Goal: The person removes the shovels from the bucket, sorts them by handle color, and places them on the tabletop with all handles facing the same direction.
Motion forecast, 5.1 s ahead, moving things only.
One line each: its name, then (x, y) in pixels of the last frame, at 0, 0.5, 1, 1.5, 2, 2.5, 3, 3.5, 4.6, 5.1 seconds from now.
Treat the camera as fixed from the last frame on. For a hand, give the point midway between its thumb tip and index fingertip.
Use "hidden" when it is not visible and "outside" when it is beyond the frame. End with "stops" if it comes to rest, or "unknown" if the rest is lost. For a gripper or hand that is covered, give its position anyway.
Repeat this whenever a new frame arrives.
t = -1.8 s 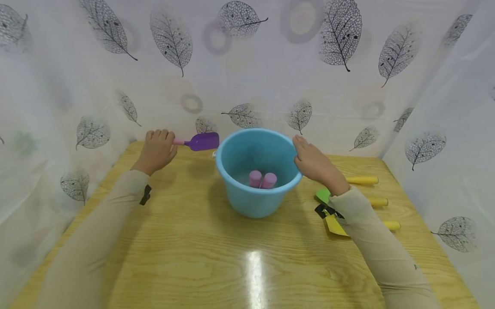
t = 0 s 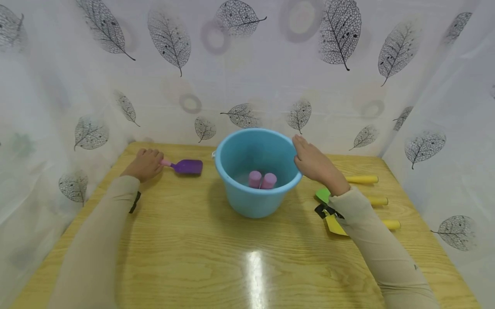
left hand: (161, 162) (163, 164) (163, 164) (163, 166) (162, 166) (162, 167) (163, 167) (163, 166) (169, 162) (180, 162)

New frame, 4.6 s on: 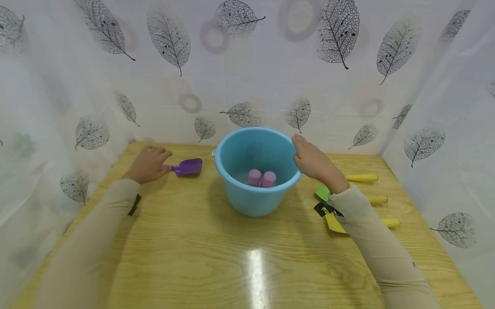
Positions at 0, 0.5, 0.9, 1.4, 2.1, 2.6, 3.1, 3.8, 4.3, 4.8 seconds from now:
purple shovel with pink handle: (254, 180) (254, 180) (254, 180) (254, 180) (254, 180) (252, 180) (247, 179) (239, 177) stops
left hand: (170, 161) (180, 161) (191, 151) (221, 146) (259, 177) (252, 174) (248, 169) (241, 167) (239, 170) (236, 167)

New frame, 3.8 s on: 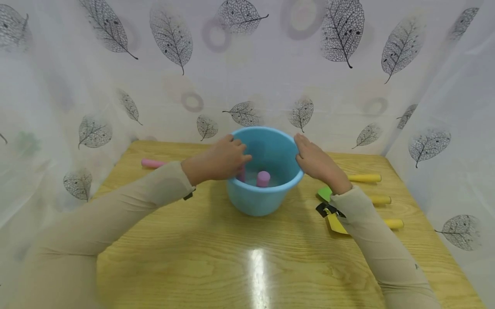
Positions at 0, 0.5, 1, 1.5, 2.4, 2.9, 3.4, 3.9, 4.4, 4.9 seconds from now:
purple shovel with pink handle: (241, 176) (241, 177) (238, 176) (235, 167) (242, 159) (245, 157) (250, 157) (251, 158) (249, 150) (242, 143)
left hand: (243, 167) (241, 169) (238, 166) (235, 159) (239, 151) (237, 147) (236, 146) (239, 152) (236, 146) (228, 139)

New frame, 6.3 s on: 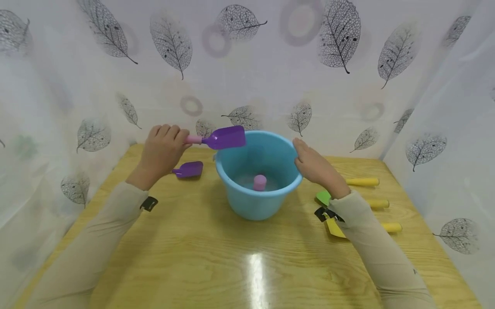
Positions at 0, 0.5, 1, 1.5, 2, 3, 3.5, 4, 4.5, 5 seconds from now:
purple shovel with pink handle: (202, 140) (185, 142) (176, 153) (165, 162) (158, 170) (158, 182) stops
left hand: (187, 139) (171, 143) (159, 151) (152, 162) (150, 171) (154, 178) (152, 183) stops

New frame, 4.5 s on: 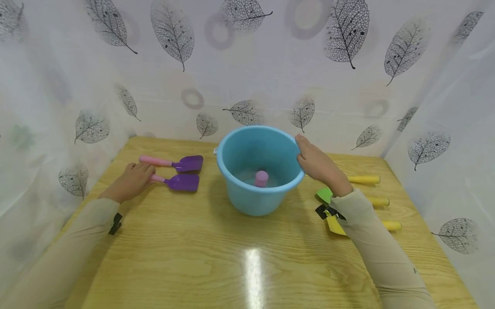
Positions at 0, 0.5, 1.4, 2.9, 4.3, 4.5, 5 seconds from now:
purple shovel with pink handle: (164, 180) (163, 180) (163, 181) (136, 177) stops
left hand: (154, 177) (153, 180) (152, 181) (157, 174) (232, 153) (249, 164) (265, 179)

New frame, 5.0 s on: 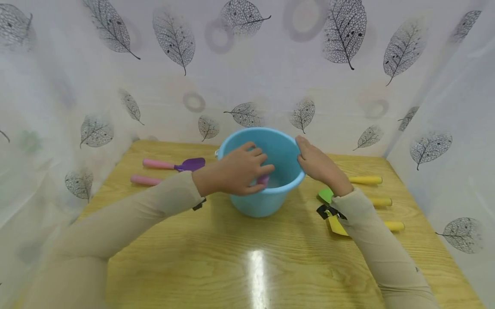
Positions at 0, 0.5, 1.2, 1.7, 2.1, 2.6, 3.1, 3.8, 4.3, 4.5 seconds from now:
purple shovel with pink handle: (263, 181) (261, 181) (244, 176) (245, 177) (247, 179) (241, 177) (242, 176) (243, 173) (242, 170) (242, 169)
left hand: (265, 179) (261, 179) (243, 171) (245, 179) (244, 181) (240, 175) (240, 174) (241, 159) stops

